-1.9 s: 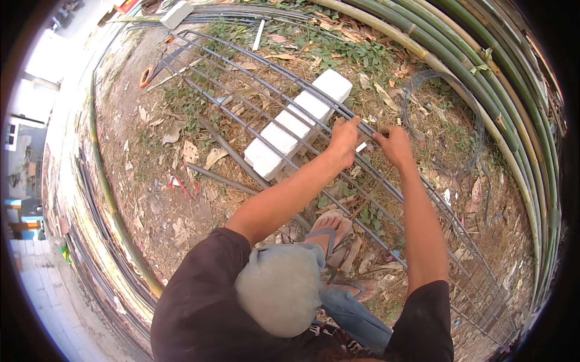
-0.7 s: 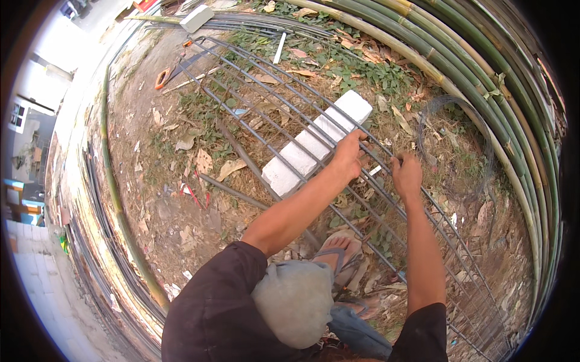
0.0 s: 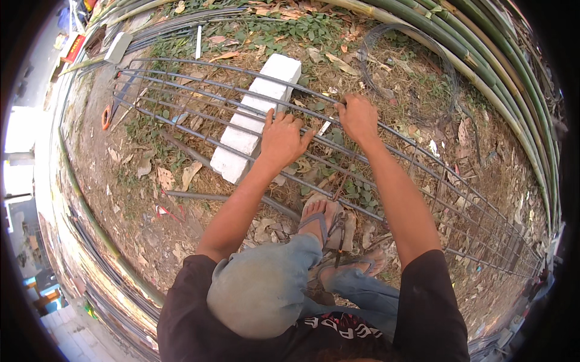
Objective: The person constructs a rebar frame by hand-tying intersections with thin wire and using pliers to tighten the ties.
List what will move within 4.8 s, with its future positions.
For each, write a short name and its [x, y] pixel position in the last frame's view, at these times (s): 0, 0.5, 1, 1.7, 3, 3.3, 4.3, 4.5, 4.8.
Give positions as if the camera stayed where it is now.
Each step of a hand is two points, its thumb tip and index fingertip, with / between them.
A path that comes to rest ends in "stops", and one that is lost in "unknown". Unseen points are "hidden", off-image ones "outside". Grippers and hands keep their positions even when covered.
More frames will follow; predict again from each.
short piece of thin tie wire: hidden hidden [527, 209] [504, 289] [503, 343] [499, 330] stops
long steel rebar rod: [417, 188] [394, 184] [402, 171] [430, 179] [435, 175] stops
left hand: [312, 133]/[300, 126] [305, 138]/[297, 133] [307, 126]/[297, 122] [387, 188]/[377, 177] [464, 160]/[461, 139] [416, 151]/[408, 137] [414, 132]/[396, 131] [411, 130]/[394, 129] [432, 139]/[422, 129]
right hand: [340, 107]/[347, 105] [341, 101]/[353, 96] [523, 227]/[526, 215] [493, 295]/[505, 287] [489, 353]/[496, 342] [490, 343]/[492, 334] [488, 338]/[490, 329] stops

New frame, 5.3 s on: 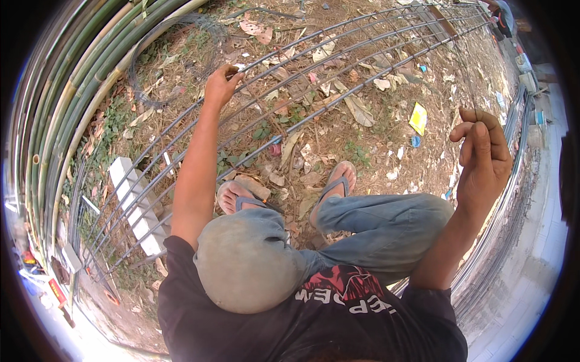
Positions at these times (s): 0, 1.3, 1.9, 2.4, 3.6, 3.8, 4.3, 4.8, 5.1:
short piece of thin tie wire: [470, 91] [466, 98] [539, 170] [282, 194] [349, 200] [356, 193] [413, 112] [366, 140] [380, 154]
left hand: [242, 74]/[236, 70] [302, 28]/[299, 15] outside [284, 51]/[279, 48] [238, 71]/[234, 71] [238, 72]/[234, 68] [378, 81]/[368, 63] [358, 127]/[330, 122] [360, 151]/[349, 135]
right hand: [480, 123]/[469, 108] [480, 136]/[470, 121] [520, 206]/[518, 183] [348, 206]/[330, 201] [381, 201]/[361, 193] [383, 196]/[363, 190] [428, 149]/[415, 136] [386, 156]/[376, 147] [409, 165]/[400, 155]

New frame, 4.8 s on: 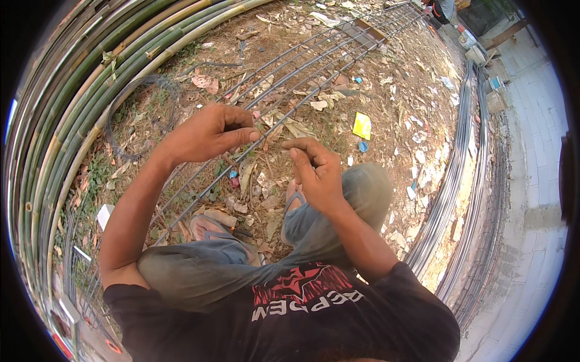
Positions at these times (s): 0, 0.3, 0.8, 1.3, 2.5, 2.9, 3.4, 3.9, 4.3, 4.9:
short piece of thin tie wire: [272, 142] [276, 146] [330, 118] [267, 133] [277, 143] [244, 119] [243, 115] [242, 114] stops
long steel rebar rod: [261, 97] [261, 97] [261, 97] [261, 97] [261, 97] [237, 112] [240, 108] stops
left hand: [257, 132]/[242, 136] [255, 145]/[252, 139] [280, 122]/[285, 108] [248, 128]/[245, 127] [261, 149]/[234, 117] [232, 114]/[232, 123] [240, 111]/[239, 119] stops
right hand: [294, 151]/[286, 146] [304, 147]/[297, 143] [383, 119]/[369, 113] [289, 139]/[287, 138] [289, 142]/[287, 140] [257, 124]/[259, 122] [249, 123]/[252, 118] [252, 120]/[252, 118] [243, 104]/[242, 103] [242, 109]/[246, 107]

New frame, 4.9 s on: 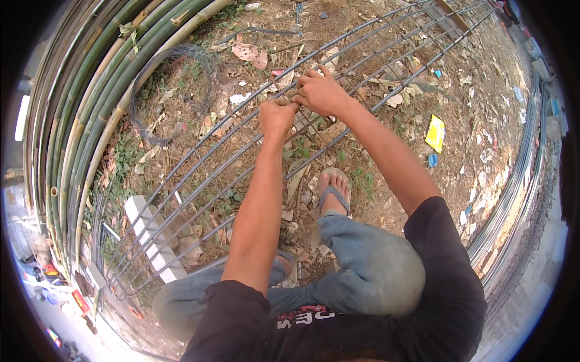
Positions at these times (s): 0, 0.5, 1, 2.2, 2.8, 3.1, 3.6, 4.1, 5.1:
metal pliers with black and orange handles: hidden hidden hidden hidden hidden hidden [278, 251] [286, 259] outside
left hand: [296, 105]/[292, 108] [295, 107]/[291, 110] [296, 105]/[290, 108] [298, 111]/[295, 108] [299, 108]/[296, 104] [299, 107]/[295, 103] [187, 115]/[185, 95] [168, 266]/[155, 229] outside/[339, 361]
right hand: [298, 99]/[303, 95] [299, 96]/[298, 96] [324, 119]/[311, 110] [301, 88]/[301, 86] [307, 87]/[306, 83] [307, 103]/[312, 106] [290, 233]/[298, 223] [261, 236]/[265, 229] outside/[394, 317]

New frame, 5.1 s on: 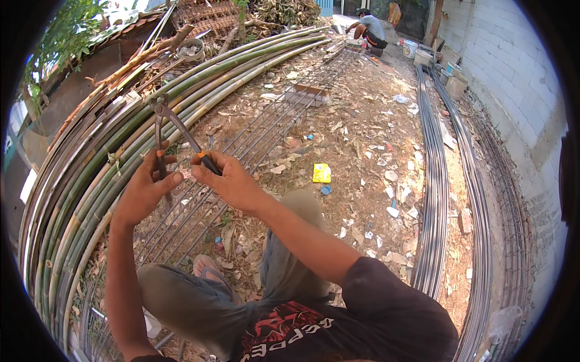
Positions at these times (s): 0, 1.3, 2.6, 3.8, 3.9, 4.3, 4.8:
metal pliers with black and orange handles: [174, 131] [238, 172] [223, 179] [220, 177] [211, 176] [221, 174] [216, 176]
left hand: [182, 175]/[167, 149] [220, 206]/[205, 191] [234, 210]/[210, 195] [229, 208]/[211, 194] [229, 208]/[211, 195] [229, 207]/[212, 195] [236, 211]/[211, 194]
right hand: [195, 169]/[197, 171] [240, 159]/[242, 158] [228, 176]/[226, 173] [225, 166]/[218, 162] [212, 162]/[205, 163] [227, 174]/[231, 164] [219, 169]/[221, 160]

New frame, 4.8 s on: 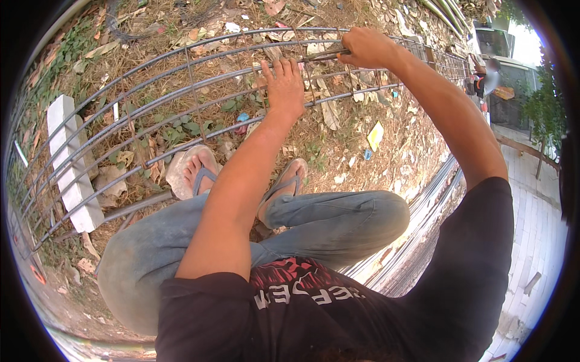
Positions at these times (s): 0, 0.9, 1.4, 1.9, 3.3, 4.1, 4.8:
metal pliers with black and orange handles: [326, 55] [343, 77] [339, 78] [344, 85] stops
left hand: [298, 107]/[290, 60] [298, 108]/[289, 59] [298, 39]/[277, 24] [391, 81]/outside [119, 213]/[110, 95] [163, 169]/[165, 75] [240, 127]/[239, 54]
right hand: [343, 59]/[355, 53] [339, 69]/[342, 78] [351, 87]/[353, 82] [278, 165]/[272, 159] [424, 208]/[423, 201] [348, 201]/[359, 203] [349, 189]/[347, 189]

